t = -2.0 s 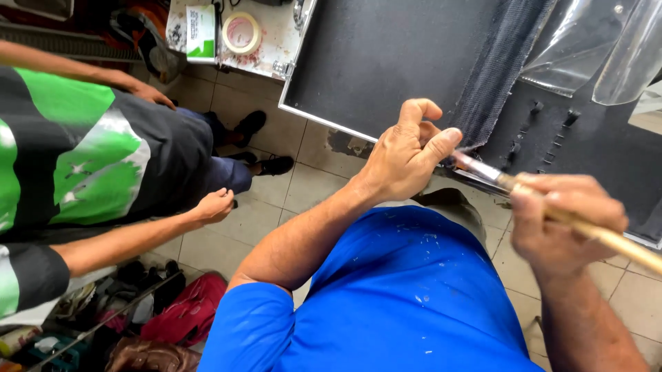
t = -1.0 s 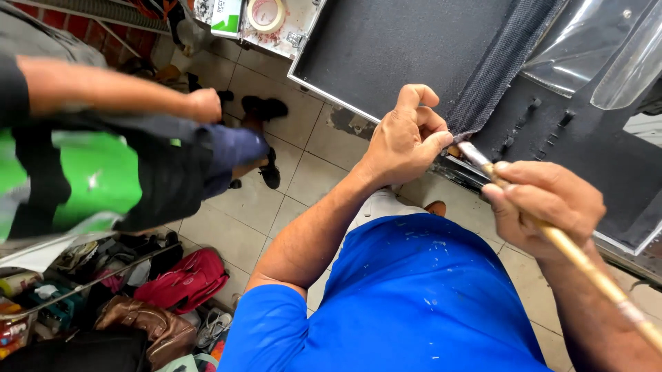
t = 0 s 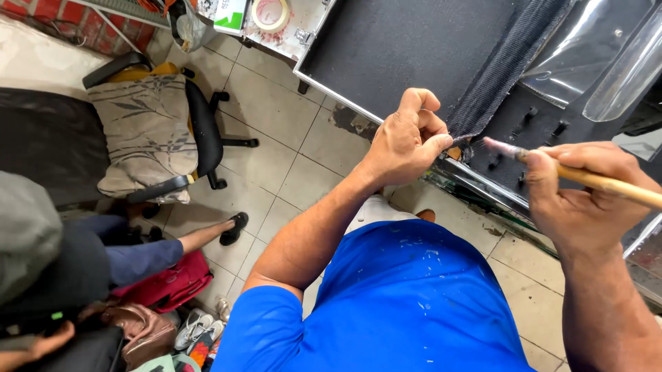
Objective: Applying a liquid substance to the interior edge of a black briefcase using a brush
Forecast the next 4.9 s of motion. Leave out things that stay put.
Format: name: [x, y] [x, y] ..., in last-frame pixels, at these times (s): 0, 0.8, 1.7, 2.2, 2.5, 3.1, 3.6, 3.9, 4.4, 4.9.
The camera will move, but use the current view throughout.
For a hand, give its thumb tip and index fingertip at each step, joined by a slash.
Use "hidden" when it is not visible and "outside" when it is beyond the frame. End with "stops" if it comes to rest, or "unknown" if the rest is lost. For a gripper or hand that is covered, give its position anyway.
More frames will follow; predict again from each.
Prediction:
wooden-handled paintbrush: [590, 179] [593, 178] [583, 138] [594, 160] [600, 163] [598, 164] [582, 163] [612, 192] [627, 223] [648, 236]
left hand: [446, 140]/[433, 111] [446, 142]/[434, 113] [456, 143]/[441, 114] [442, 147]/[440, 117] [442, 146]/[438, 117] [442, 146]/[438, 117] [443, 147]/[438, 119] [454, 182]/[462, 147] [460, 198]/[474, 130] [477, 208]/[491, 118]
right hand: [535, 148]/[563, 159] [535, 163]/[563, 167] [536, 124]/[559, 129] [541, 150]/[571, 148] [546, 150]/[576, 152] [537, 156]/[565, 153] [523, 154]/[554, 153] [570, 176]/[609, 180] [618, 218]/[647, 217] [618, 226]/[656, 228]

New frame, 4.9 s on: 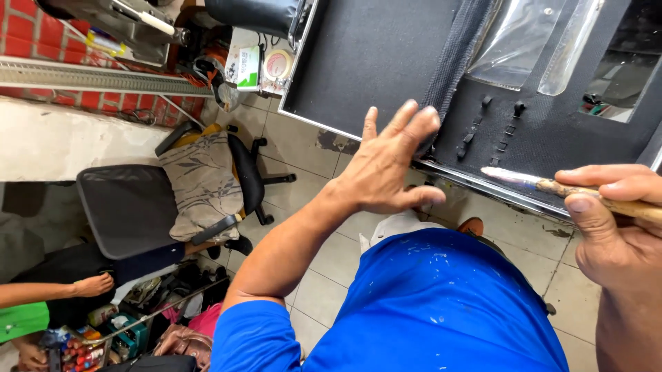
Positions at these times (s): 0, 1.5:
wooden-handled paintbrush: [605, 200] [611, 214]
left hand: [440, 201]/[436, 118] [443, 110]/[463, 87]
right hand: [576, 196]/[610, 191] [586, 209]/[621, 204]

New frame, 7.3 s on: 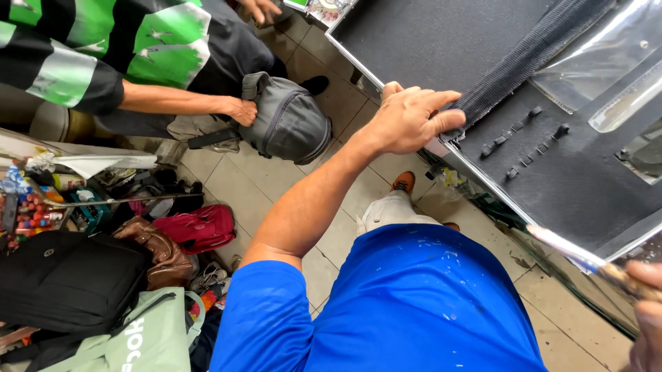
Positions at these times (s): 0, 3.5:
left hand: [461, 117]/[461, 97] outside

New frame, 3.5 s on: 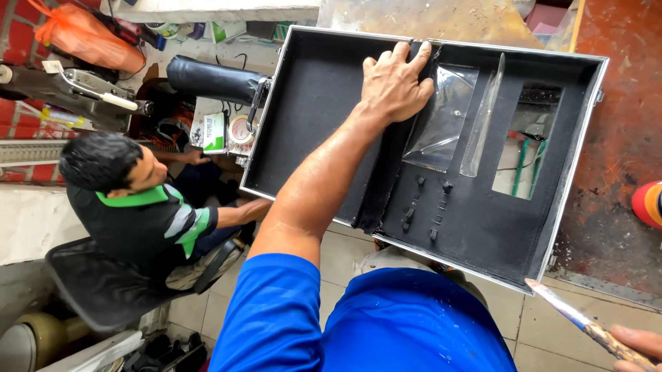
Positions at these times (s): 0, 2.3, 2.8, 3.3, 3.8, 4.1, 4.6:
wooden-handled paintbrush: hidden hidden [395, 221] [357, 199] [348, 210] [351, 214] [382, 230]
left hand: [428, 78]/[428, 41] [414, 271]/[401, 256] [344, 248]/[342, 253] [390, 240]/[393, 231] [390, 236]/[392, 230] [366, 228]/[391, 232] [357, 218]/[394, 229]

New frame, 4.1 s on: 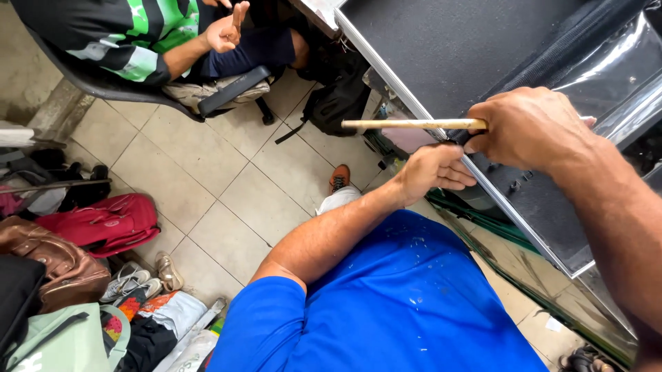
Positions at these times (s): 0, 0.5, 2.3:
wooden-handled paintbrush: [465, 124] [475, 160] [623, 230]
left hand: [460, 149]/[473, 167] [457, 133]/[472, 165] [440, 152]/[452, 139]
right hand: [474, 144]/[488, 141] [493, 159]/[471, 150] [656, 171]/[608, 185]

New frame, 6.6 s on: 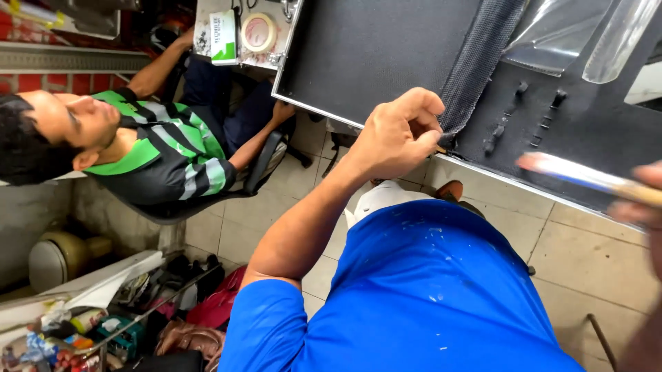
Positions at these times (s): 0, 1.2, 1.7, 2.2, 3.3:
wooden-handled paintbrush: [636, 192] [558, 168] [556, 165] [547, 176] [561, 153]
left hand: [432, 134]/[436, 117] [425, 133]/[434, 115] [427, 131]/[432, 117] [424, 128]/[429, 112] [424, 132]/[427, 107]
right hand: [621, 201]/[632, 170] [520, 156]/[540, 159] [513, 146]/[533, 152] [494, 158]/[511, 158] [513, 139]/[541, 141]

